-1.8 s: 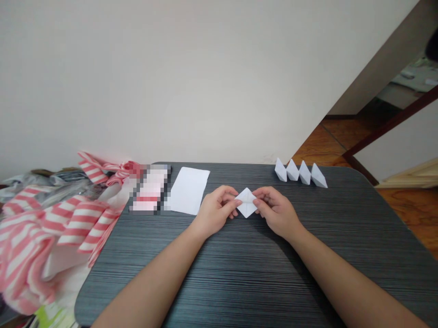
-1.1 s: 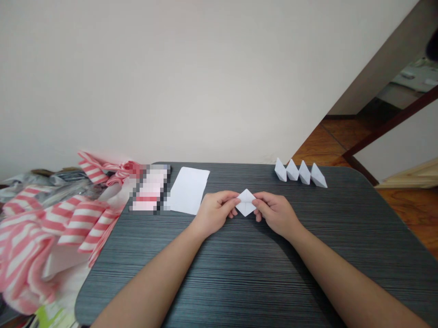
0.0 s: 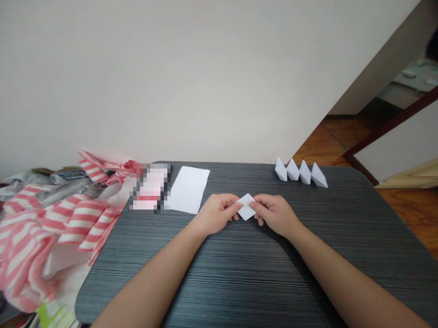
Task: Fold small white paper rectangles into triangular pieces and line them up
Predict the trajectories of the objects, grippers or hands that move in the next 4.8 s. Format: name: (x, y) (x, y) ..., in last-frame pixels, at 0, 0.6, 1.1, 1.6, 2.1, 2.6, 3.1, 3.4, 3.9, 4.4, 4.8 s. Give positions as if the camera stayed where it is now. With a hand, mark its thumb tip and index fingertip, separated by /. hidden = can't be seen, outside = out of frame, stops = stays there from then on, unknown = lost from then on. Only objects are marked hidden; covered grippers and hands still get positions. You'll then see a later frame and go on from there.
left hand: (243, 204)/(244, 212) (244, 205)/(243, 217) (246, 210)/(244, 218) (244, 207)/(243, 217) (240, 201)/(240, 213) (239, 199)/(240, 209) (239, 199)/(238, 210) (238, 197)/(238, 204) (242, 201)/(240, 210) (239, 197)/(246, 205) (242, 203)/(242, 208)
right hand: (251, 204)/(251, 211) (249, 205)/(254, 215) (248, 207)/(254, 218) (250, 206)/(257, 218) (252, 204)/(259, 216) (254, 201)/(262, 215) (255, 201)/(263, 215) (256, 200)/(262, 215) (255, 206)/(249, 202) (254, 203)/(247, 199) (251, 207)/(246, 198)

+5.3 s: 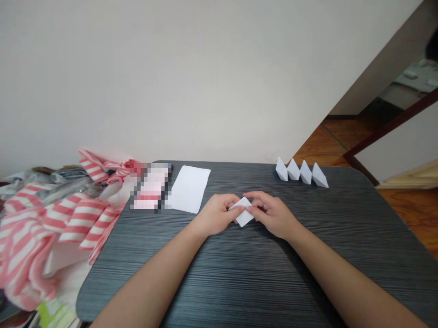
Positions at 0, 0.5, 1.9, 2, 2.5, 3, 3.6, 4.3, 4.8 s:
white folded paper boat: (244, 211) (242, 209) (242, 203) (242, 203) (242, 203) (242, 203) (240, 203) (240, 204) (244, 200)
right hand: (250, 208)/(244, 198) (252, 207)/(249, 202) (250, 207)/(250, 210) (250, 207)/(250, 206) (249, 206)/(249, 213) (249, 206)/(253, 216) (250, 207)/(253, 218) (249, 208)/(254, 218) (251, 204)/(254, 213)

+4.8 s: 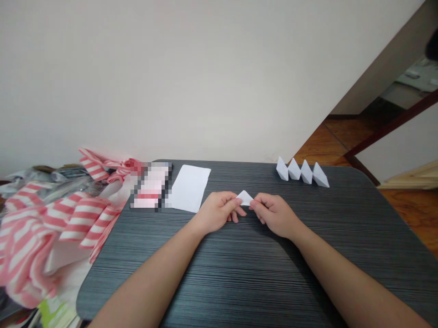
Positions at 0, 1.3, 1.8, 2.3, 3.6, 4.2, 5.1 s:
white folded paper boat: (244, 199) (243, 203) (241, 202) (242, 206) (247, 209) (245, 208) (247, 204)
left hand: (242, 199)/(244, 209) (247, 209)/(244, 215) (244, 207)/(242, 217) (244, 201)/(243, 211) (245, 203)/(247, 208) (251, 213)/(250, 207) (246, 204)/(247, 196)
right hand: (252, 203)/(254, 212) (249, 208)/(254, 217) (249, 207)/(253, 215) (249, 207)/(254, 216) (251, 207)/(251, 203) (249, 207)/(248, 203) (255, 202)/(243, 193)

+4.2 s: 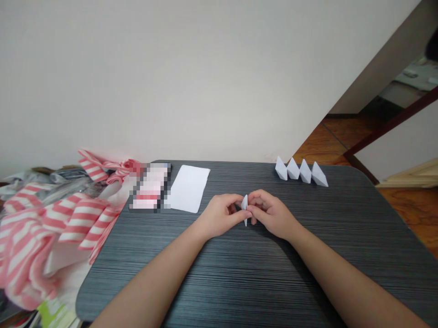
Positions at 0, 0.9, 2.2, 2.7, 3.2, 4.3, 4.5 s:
left hand: (251, 214)/(250, 208) (246, 205)/(247, 197) (245, 207)/(246, 209) (245, 211)/(245, 216) (247, 211)/(246, 217) stops
right hand: (249, 208)/(248, 204) (255, 203)/(243, 194) (250, 205)/(246, 207) (249, 207)/(249, 214) (250, 207)/(251, 213) (250, 204)/(254, 213) (251, 204)/(256, 213)

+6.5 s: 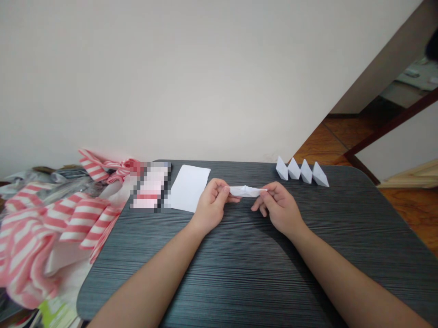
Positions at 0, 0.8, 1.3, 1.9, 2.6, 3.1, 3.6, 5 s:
white folded paper boat: (245, 191) (244, 197) (246, 197) (247, 199) (246, 202) (246, 200) (248, 199) (250, 201)
left hand: (231, 187)/(229, 189) (244, 202)/(243, 196) (241, 197)/(242, 201) (243, 201)/(243, 205) (244, 207)/(245, 216) (244, 206)/(244, 217) (244, 203)/(246, 213) (244, 202)/(246, 214)
right hand: (262, 191)/(262, 192) (261, 195)/(260, 195) (258, 195)/(258, 194) (251, 202)/(253, 208) (247, 205)/(250, 213) (250, 203)/(250, 208) (252, 200)/(253, 208) (250, 203)/(252, 210)

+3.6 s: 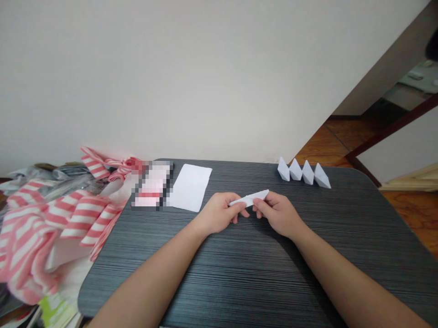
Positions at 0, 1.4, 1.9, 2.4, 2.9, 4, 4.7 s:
left hand: (246, 203)/(247, 213) (246, 202)/(248, 214) (248, 206)/(249, 214) (244, 199)/(244, 199) (244, 201)/(243, 202) (243, 203)/(249, 207) (241, 203)/(247, 208)

